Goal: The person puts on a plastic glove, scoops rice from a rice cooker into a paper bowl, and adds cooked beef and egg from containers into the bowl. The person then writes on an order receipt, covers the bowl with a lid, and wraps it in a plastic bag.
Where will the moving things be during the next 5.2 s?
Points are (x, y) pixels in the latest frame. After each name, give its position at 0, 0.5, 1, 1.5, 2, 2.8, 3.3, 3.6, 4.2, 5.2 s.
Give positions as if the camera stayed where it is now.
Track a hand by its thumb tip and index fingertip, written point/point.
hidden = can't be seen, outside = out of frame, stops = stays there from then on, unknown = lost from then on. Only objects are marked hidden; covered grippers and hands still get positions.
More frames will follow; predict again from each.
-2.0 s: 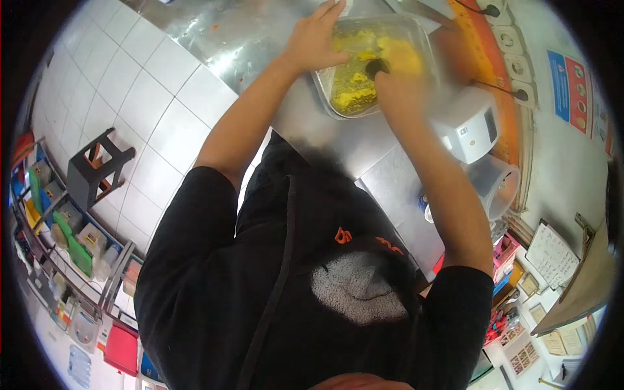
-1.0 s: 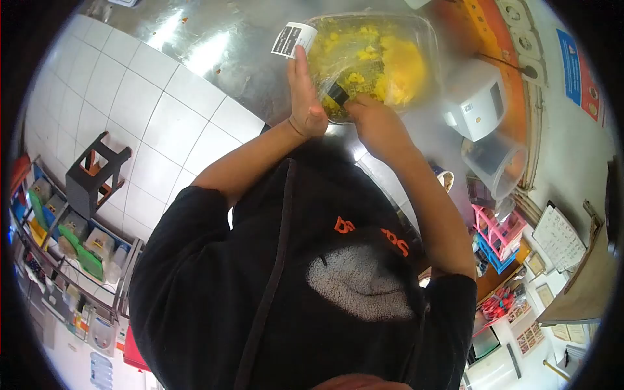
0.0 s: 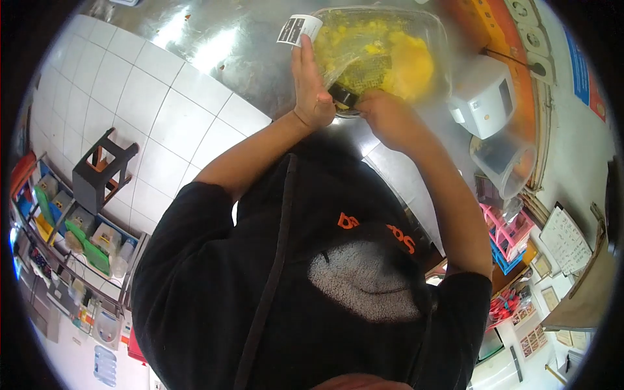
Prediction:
metal tray of scrambled egg: (378, 58) (380, 56) (388, 63) (400, 76) stops
black serving spoon: (344, 96) (354, 102) (357, 79) (442, 172) (444, 181) (401, 126) (373, 74) stops
printed order receipt: (298, 29) (344, 33) (333, 25) (430, 140) (446, 163) (285, 55) (405, 91) (439, 186) (437, 184) (508, 328)
left hand: (325, 99)/(302, 36) (372, 125)/(348, 45) (346, 121)/(323, 34) (410, 191)/(411, 118) (426, 200)/(438, 144) (287, 87)/(251, 35) (390, 119)/(395, 60) (437, 192)/(441, 176) (439, 186)/(441, 178) (490, 330)/(518, 325)
right hand: (370, 111)/(367, 110) (366, 110)/(358, 109) (387, 106)/(378, 99) (447, 196)/(446, 189) (437, 201)/(446, 195) (431, 165)/(432, 156) (397, 186)/(408, 173) (385, 253)/(371, 245) (422, 263)/(421, 258) (495, 164)/(494, 159)

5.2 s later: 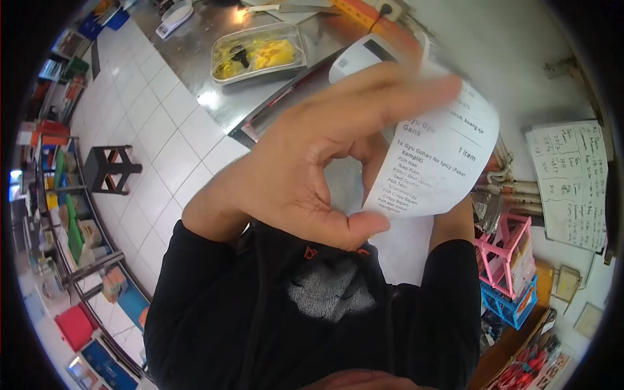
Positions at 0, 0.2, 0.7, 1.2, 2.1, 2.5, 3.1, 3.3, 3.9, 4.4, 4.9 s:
printed order receipt: (437, 151) (431, 155) (388, 144) (416, 172) (396, 231) (391, 235) (388, 238) (387, 238) (396, 233) (401, 234) (420, 266)
black pen: hidden hidden hidden hidden (442, 274) (406, 250) (397, 251) (396, 254) (420, 277) hidden hidden
left hand: (385, 220)/(435, 88) (378, 229)/(429, 100) (371, 198)/(389, 96) (402, 198)/(425, 142) (392, 236)/(406, 228) (381, 222)/(408, 218) (376, 221)/(403, 219) (376, 221)/(403, 219) (387, 244)/(406, 229) (390, 244)/(409, 230) (419, 265)/(434, 261)
right hand: (435, 150)/(433, 148) (440, 149)/(440, 147) (435, 180)/(438, 175) (376, 194)/(376, 192) (444, 281)/(448, 282) (404, 248)/(407, 250) (390, 247)/(397, 247) (389, 249)/(395, 249) (421, 272)/(423, 275) (441, 292)/(451, 298) (429, 298)/(434, 301)

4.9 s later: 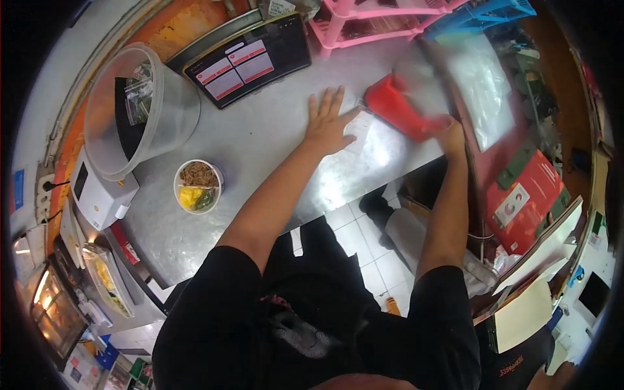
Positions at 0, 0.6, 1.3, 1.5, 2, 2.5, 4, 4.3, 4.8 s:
clear round plastic lid: hidden hidden hidden hidden hidden hidden (562, 103) (542, 70) (593, 205)
left hand: (352, 137)/(355, 108) (209, 229)/(192, 217) (202, 186)/(206, 179) (196, 160)/(191, 152) outside unknown
right hand: (422, 130)/(433, 118) (366, 215)/(382, 202) (361, 196)/(367, 183) (519, 89)/(520, 90) (540, 130)/(545, 138) unknown

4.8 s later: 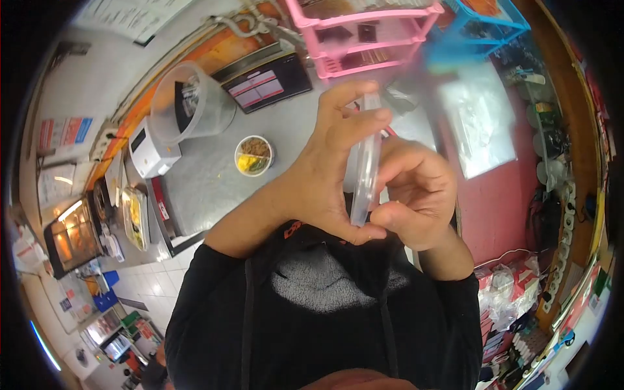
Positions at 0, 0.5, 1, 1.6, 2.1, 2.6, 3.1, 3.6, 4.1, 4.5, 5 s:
clear round plastic lid: (367, 161) (277, 292) (266, 326) (269, 312) (462, 256) (542, 229) (567, 184) (569, 200) (548, 179) (469, 182) (310, 171)
clear round plastic lid: hidden hidden hidden hidden hidden hidden hidden (525, 120) (524, 137) stops
left hand: (379, 232)/(389, 113) (318, 317)/(280, 284) (302, 345)/(267, 335) (303, 337)/(266, 318) (422, 292)/(415, 276) (540, 227)/(543, 223) (564, 189)/(565, 188) (561, 127)/(558, 133) (549, 157)/(545, 162) (464, 166)/(461, 157) (253, 172)/(252, 168)
right hand: (371, 217)/(379, 182) (288, 340)/(274, 320) (275, 355)/(267, 345) (280, 327)/(282, 327) (421, 278)/(425, 278) (527, 231)/(523, 234) (561, 186)/(557, 188) (567, 209)/(567, 211) (553, 196)/(551, 199) (471, 204)/(486, 159) (316, 189)/(304, 141)

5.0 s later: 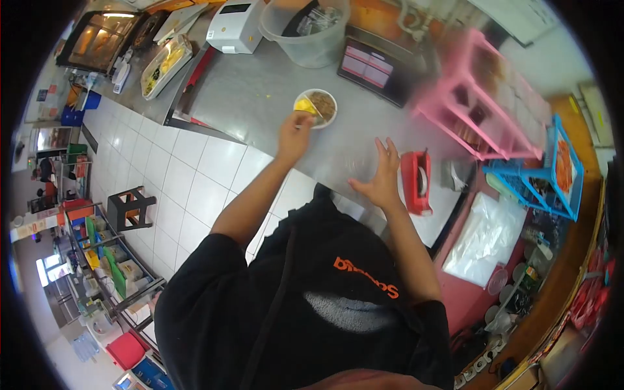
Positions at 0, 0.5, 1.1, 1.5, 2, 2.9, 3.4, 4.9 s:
blue paper bowl of food: (316, 108) (310, 108) (313, 106) (315, 109) (331, 135) (350, 154) (352, 157) (350, 160)
clear round plastic lid: (363, 164) (308, 103) (316, 113) (322, 121) (330, 130) (353, 151) (355, 154) (353, 158)
clear round plastic lid: hidden hidden hidden hidden hidden hidden (357, 156) (394, 232)
left hand: (316, 121)/(315, 117) (295, 91)/(302, 93) (314, 97)/(317, 83) (318, 107)/(320, 85) (327, 141)/(327, 107) (350, 169)/(358, 134) (355, 173)/(366, 143) (355, 190)/(376, 176)
right hand: (352, 181)/(381, 140) (302, 122)/(321, 88) (301, 117)/(320, 86) (304, 115)/(321, 86) (346, 122)/(352, 121) (360, 151)/(362, 151) (363, 149)/(362, 150) (404, 233)/(403, 234)

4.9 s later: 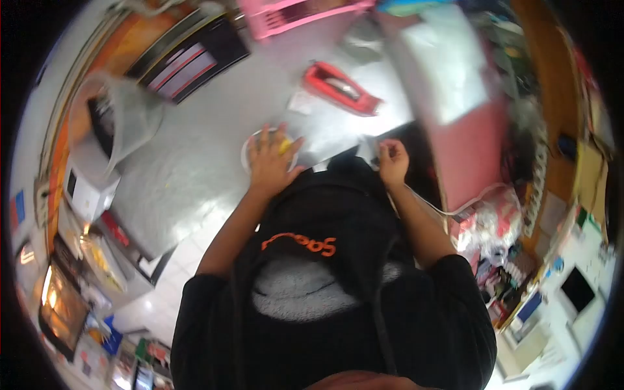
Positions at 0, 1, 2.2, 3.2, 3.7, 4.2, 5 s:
blue paper bowl of food: (269, 152) (306, 153) stops
clear round plastic lid: (372, 151) (495, 80) hidden hidden hidden hidden hidden
clear plastic bag: hidden (460, 39) (465, 35) (569, 114) (556, 117) (492, 105) (466, 101)
left hand: (303, 167)/(302, 138) (365, 166)/(362, 133) (354, 188)/(331, 172) (556, 147)/(564, 101) (550, 97)/(545, 95) (465, 123)/(450, 122) (417, 113)/(419, 118)
right hand: (381, 143)/(381, 144) (491, 81)/(504, 93) (457, 47)/(455, 40) (594, 117)/(590, 110) (576, 157)/(562, 101) (509, 119)/(501, 117) (499, 96)/(506, 106)

